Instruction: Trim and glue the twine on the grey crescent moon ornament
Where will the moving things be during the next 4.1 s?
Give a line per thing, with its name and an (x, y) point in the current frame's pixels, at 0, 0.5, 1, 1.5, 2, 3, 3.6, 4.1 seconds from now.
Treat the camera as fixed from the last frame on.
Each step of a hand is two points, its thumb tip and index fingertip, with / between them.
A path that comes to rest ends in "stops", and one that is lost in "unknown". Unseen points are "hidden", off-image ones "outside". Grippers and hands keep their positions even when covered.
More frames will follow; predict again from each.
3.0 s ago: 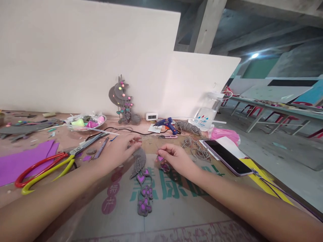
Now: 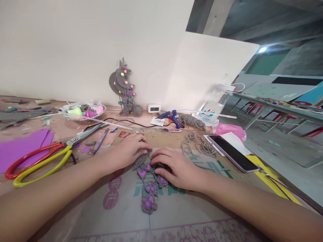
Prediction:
left hand: (147, 150)/(153, 150) (146, 150)/(152, 151) (146, 148)/(150, 150) (144, 145)/(144, 150) (138, 145)/(149, 148) (140, 145)/(147, 145) (139, 149)/(148, 148) (143, 146)/(143, 150)

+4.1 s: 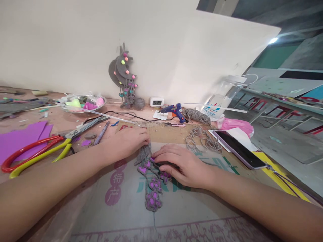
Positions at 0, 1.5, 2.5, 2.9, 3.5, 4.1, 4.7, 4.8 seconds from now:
grey crescent moon ornament: (145, 151) (146, 147) (146, 142) stops
blue hot glue gun: (175, 109) (172, 105) (177, 133) (175, 137) stops
left hand: (147, 141)/(146, 145) (144, 140)/(149, 141) (140, 152)/(143, 155) stops
right hand: (162, 169)/(154, 164) (169, 110)/(171, 110) (173, 140)/(176, 146) (172, 144)/(171, 146) (171, 145)/(167, 142) (171, 144)/(168, 142) (168, 144)/(165, 140) (168, 144)/(166, 141)

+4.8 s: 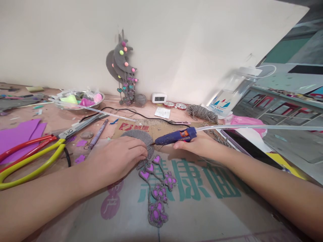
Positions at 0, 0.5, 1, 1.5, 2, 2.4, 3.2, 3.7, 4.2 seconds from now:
blue hot glue gun: (178, 136) (179, 136) (180, 136) (181, 137) (181, 138) (182, 141) (184, 102) (180, 107) (180, 107)
left hand: (143, 155)/(144, 159) (142, 156)/(144, 159) (143, 156)/(144, 159) (142, 156)/(144, 159) (142, 156)/(144, 159) (142, 156)/(144, 160) (143, 154)/(146, 158) (143, 152)/(146, 154) (147, 138)/(149, 142)
right hand: (172, 144)/(170, 141) (173, 145)/(170, 139) (174, 146)/(171, 141) (175, 147)/(173, 142) (175, 149)/(172, 143) (177, 154)/(176, 147) (178, 107)/(180, 109) (184, 120)/(187, 109) (172, 180)/(160, 164)

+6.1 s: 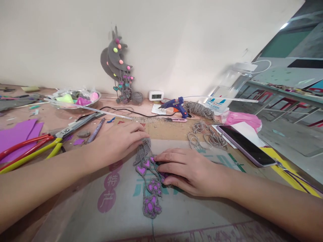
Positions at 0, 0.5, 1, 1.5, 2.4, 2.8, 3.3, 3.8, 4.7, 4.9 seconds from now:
left hand: (141, 141)/(150, 137) (138, 142)/(151, 139) (138, 141)/(147, 129) (136, 130)/(136, 133) (140, 144)/(154, 138) (140, 143)/(153, 137) (136, 130)/(139, 124) (137, 132)/(143, 130) (137, 134)/(143, 132) (134, 136)/(143, 133)
right hand: (165, 184)/(157, 171) (169, 173)/(163, 167) (167, 173)/(160, 168) (171, 159)/(162, 156) (166, 165)/(156, 161) (165, 168)/(156, 164) stops

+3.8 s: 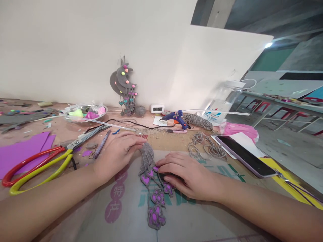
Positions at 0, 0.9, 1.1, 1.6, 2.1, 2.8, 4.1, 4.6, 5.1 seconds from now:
small pink thread snips: (177, 131) (177, 131) (177, 131) (177, 131) (177, 131) (177, 131) (174, 125) (161, 147) (161, 148)
left hand: (141, 144)/(146, 142) (141, 146)/(146, 143) (138, 147)/(146, 145) (139, 153)/(153, 150) (140, 150)/(151, 142) (142, 145)/(144, 147) stops
right hand: (167, 179)/(157, 174) (167, 178)/(157, 174) (167, 178)/(157, 173) (167, 177)/(157, 174) (167, 176)/(157, 174) (180, 145)/(174, 140) (175, 128)/(172, 126) (163, 145)/(159, 146) (162, 147)/(159, 149)

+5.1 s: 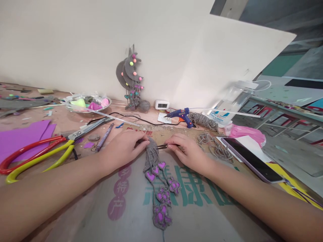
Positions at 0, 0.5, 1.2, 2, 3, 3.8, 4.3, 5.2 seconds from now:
grey crescent moon ornament: (152, 152) (152, 152) (153, 152) (153, 151) (157, 146) (160, 138) (158, 139) (156, 141)
twine strand with purple heart and flower: (169, 179) (169, 179) (169, 179) (169, 179) (176, 184) (173, 177) (171, 175) (171, 178)
small pink thread snips: (168, 146) (165, 146) (168, 146) (177, 141) (177, 147) (186, 142) (183, 143) (176, 150)
left hand: (148, 142)/(148, 144) (147, 144)/(148, 145) (146, 147)/(149, 148) (146, 148)/(149, 148) (150, 136)/(148, 118) (152, 136)/(151, 140) unknown
right hand: (169, 145)/(165, 146) (168, 145)/(165, 146) (169, 146)/(166, 147) (176, 142)/(172, 141) (165, 147)/(175, 158) (171, 142)/(171, 156) (169, 144)/(169, 160) (162, 152)/(166, 157)

